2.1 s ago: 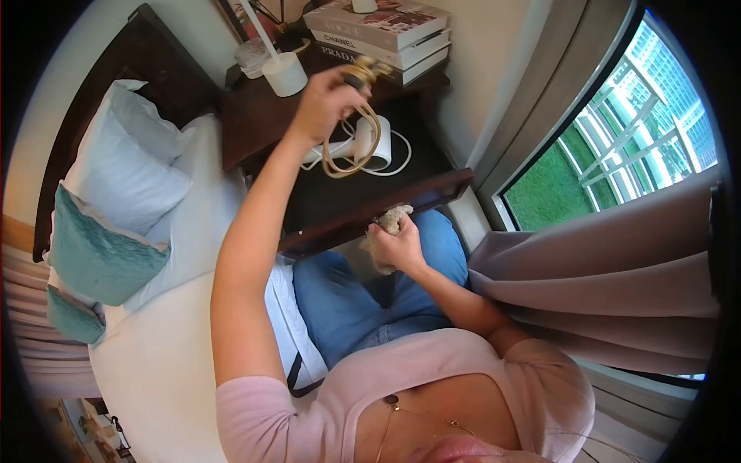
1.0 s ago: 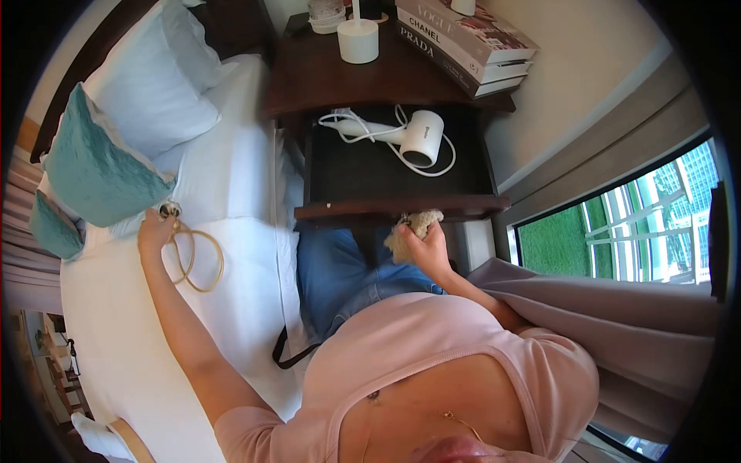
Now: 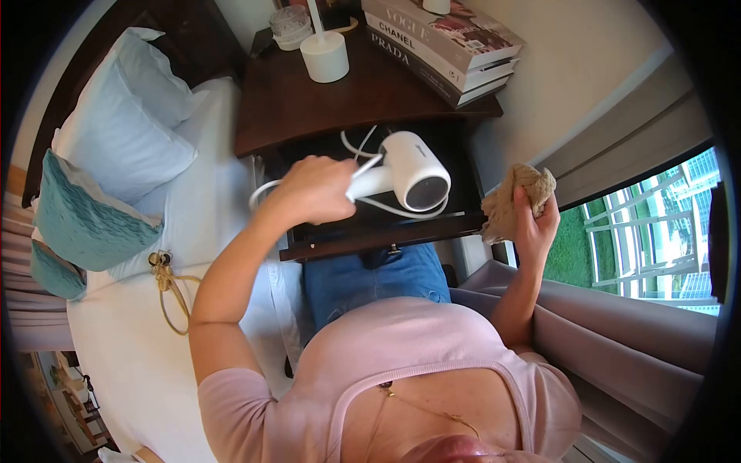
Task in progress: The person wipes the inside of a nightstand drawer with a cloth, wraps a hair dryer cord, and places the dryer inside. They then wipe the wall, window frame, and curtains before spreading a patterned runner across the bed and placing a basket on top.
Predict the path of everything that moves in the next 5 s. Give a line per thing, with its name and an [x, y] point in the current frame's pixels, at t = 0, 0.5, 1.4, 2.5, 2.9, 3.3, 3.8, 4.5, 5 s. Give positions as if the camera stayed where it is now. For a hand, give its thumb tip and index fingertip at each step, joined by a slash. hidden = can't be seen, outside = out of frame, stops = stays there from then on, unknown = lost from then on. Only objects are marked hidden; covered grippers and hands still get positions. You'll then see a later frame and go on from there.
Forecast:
white hair dryer with cord: [399, 174] [104, 244] [156, 305] stops
beige cloth: [515, 199] [411, 185] [425, 142] [325, 216] [409, 149] [370, 206] [422, 163] [298, 251] [506, 177]
left hand: [338, 204]/[340, 183] [118, 299]/[110, 275] [162, 341]/[138, 321] [266, 294]/[257, 261] [304, 264]/[306, 246] [306, 267]/[308, 252] [305, 264]/[307, 249] [300, 261]/[284, 228] [306, 269]/[305, 240]
right hand: [521, 187]/[522, 181] [406, 222]/[397, 205] [409, 122]/[413, 121] [355, 235]/[331, 224] [393, 156]/[395, 151] [392, 231]/[378, 211] [440, 162]/[440, 156] [312, 265]/[309, 244] [500, 197]/[504, 194]

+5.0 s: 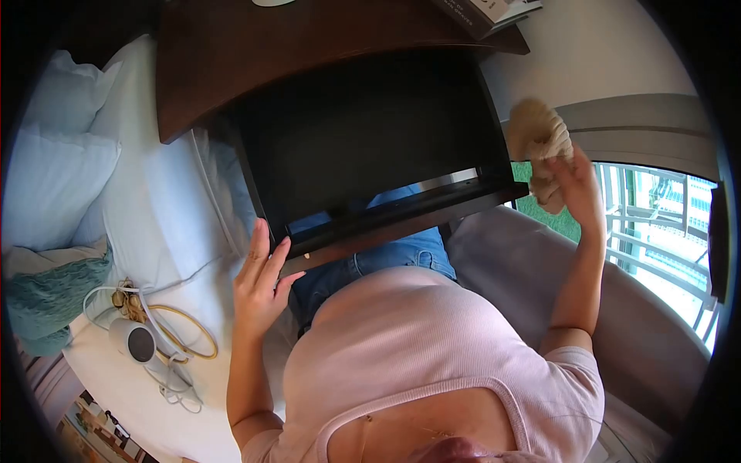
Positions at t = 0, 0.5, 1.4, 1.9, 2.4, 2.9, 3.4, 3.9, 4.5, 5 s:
white hair dryer with cord: [139, 346] [139, 346] [139, 346] [139, 346] [139, 346] [137, 345] [93, 435] hidden hidden hidden
beige cloth: [540, 145] [476, 99] [258, 224] [536, 197] [429, 257] [416, 256] [418, 342] [574, 265] outside outside
left hand: [294, 271]/[286, 241] [297, 271]/[289, 246] [290, 266]/[243, 227] [286, 267]/[255, 228] [286, 272]/[250, 234] [164, 377]/[136, 374] [132, 452]/[113, 436] unknown
right hand: [534, 170]/[532, 161] [464, 66]/[477, 68] [249, 185]/[227, 171] [565, 206]/[558, 182] [417, 215]/[418, 187] [405, 222]/[407, 203] [421, 336]/[412, 319] [592, 231]/[602, 203] [104, 413]/[50, 332] [118, 441]/[101, 378]

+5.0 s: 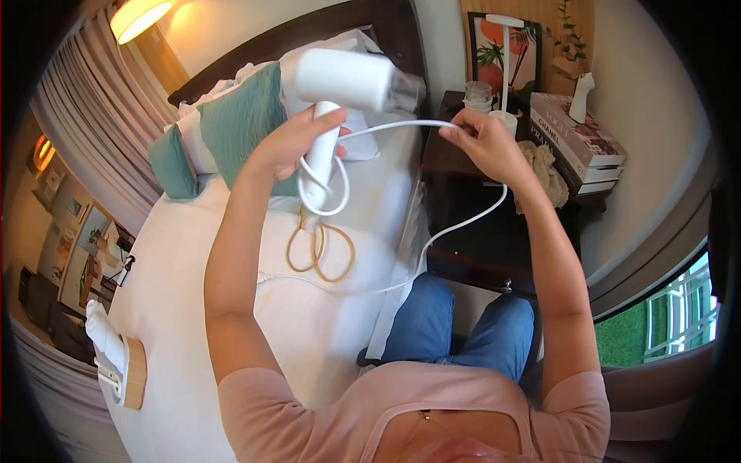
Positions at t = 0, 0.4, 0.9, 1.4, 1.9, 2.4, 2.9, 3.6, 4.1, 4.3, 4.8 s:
white hair dryer with cord: [339, 93] [399, 150] [332, 56] [365, 19] [323, 94] [371, 54] [314, 47] [358, 24] [395, 125] [421, 162] [408, 107]
left hand: [343, 112]/[344, 118] [375, 189]/[374, 160] [327, 86]/[314, 85] [363, 41]/[348, 40] [288, 104]/[293, 90] [351, 86]/[344, 75] [302, 75]/[291, 69] [348, 61]/[330, 50] [356, 120]/[365, 109] [394, 157]/[400, 126] [390, 131]/[382, 118]
right hand: [447, 132]/[456, 133] [409, 78]/[409, 64] [363, 199]/[363, 206] [283, 152]/[294, 115] [425, 79]/[412, 62] [393, 160]/[390, 162] [382, 171]/[381, 172] [430, 147]/[405, 208] [429, 84]/[417, 60] [431, 89]/[424, 79] [449, 203]/[440, 185]

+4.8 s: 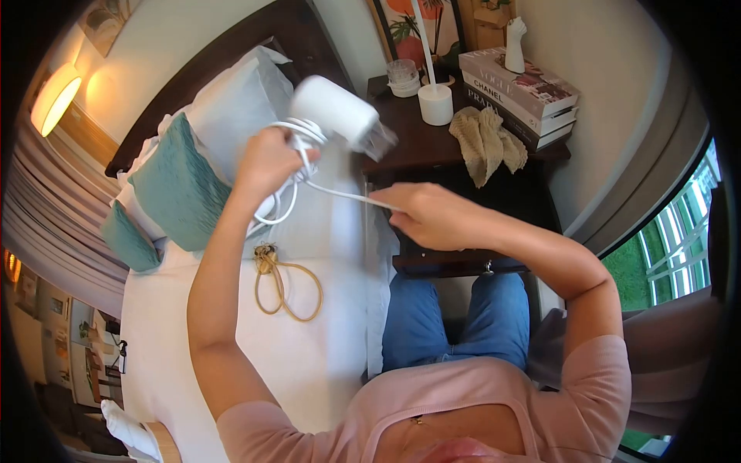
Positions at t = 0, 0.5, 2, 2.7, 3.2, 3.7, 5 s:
coiled gold cable: [284, 285] [284, 285] [284, 285] [284, 285] [284, 285] [294, 298] [480, 213]
white hair dryer with cord: [324, 118] [474, 220] [478, 176] stops
beige cloth: [486, 142] [486, 142] [486, 142] [499, 133] [612, 251] [573, 243] [589, 256]
small round dark-topped trinket: hidden hidden hidden hidden hidden [272, 249] [245, 278]
left hand: [308, 156]/[297, 143] [444, 229]/[452, 207] [452, 180]/[452, 177] [455, 263]/[459, 240] [436, 251]/[432, 228] [283, 270]/[275, 255] [244, 275]/[248, 269]
right hand: [395, 219]/[379, 201] [467, 185]/[457, 178] [490, 182]/[505, 167] [526, 121]/[532, 116] [646, 220]/[637, 207] [611, 210]/[603, 199] [630, 238]/[623, 223]

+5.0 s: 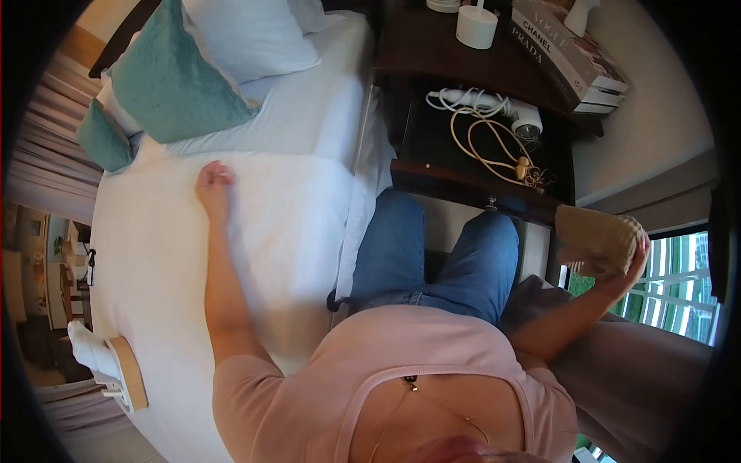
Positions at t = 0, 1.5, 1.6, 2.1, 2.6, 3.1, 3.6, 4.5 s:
beige cloth: [596, 241] [481, 161] [480, 171] [465, 163] [460, 228] [463, 233] [466, 246] [467, 234]
upper dark wooden drawer: [486, 156] [487, 111] stops
lower dark wooden drawer: hidden [474, 136] [474, 136] [473, 136] [477, 171] [475, 172] [478, 181] [475, 173]
left hand: [217, 168]/[222, 161] [421, 195]/[425, 185] [420, 193]/[424, 183] [413, 191]/[418, 179] [408, 202]/[408, 194] [407, 200]/[405, 194] [396, 185]/[391, 188] [392, 187]/[395, 180]
right hand: [642, 246]/[639, 228] [488, 135]/[503, 127] [478, 155]/[484, 146] [476, 141]/[480, 147] [473, 201]/[474, 206] [473, 203]/[476, 209] [476, 222]/[477, 225] [470, 200]/[476, 207]

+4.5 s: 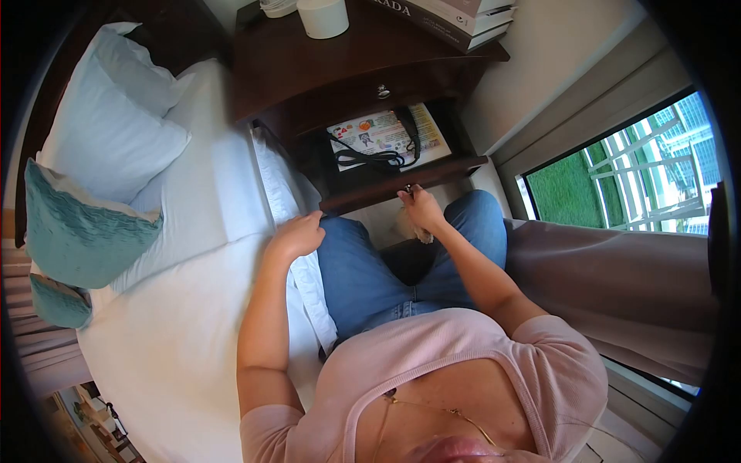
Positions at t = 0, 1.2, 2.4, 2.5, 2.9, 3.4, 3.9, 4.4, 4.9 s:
beige cloth: [415, 227] [362, 186] [381, 188] [391, 190] [409, 146] [402, 157] stops
right hand: [401, 192]/[411, 194] [366, 190]/[367, 186] [393, 190]/[383, 183] [404, 185]/[395, 177] [403, 136]/[420, 129] [390, 135]/[411, 125] [399, 142]/[417, 132] [395, 136]/[415, 132] [393, 138]/[413, 133]

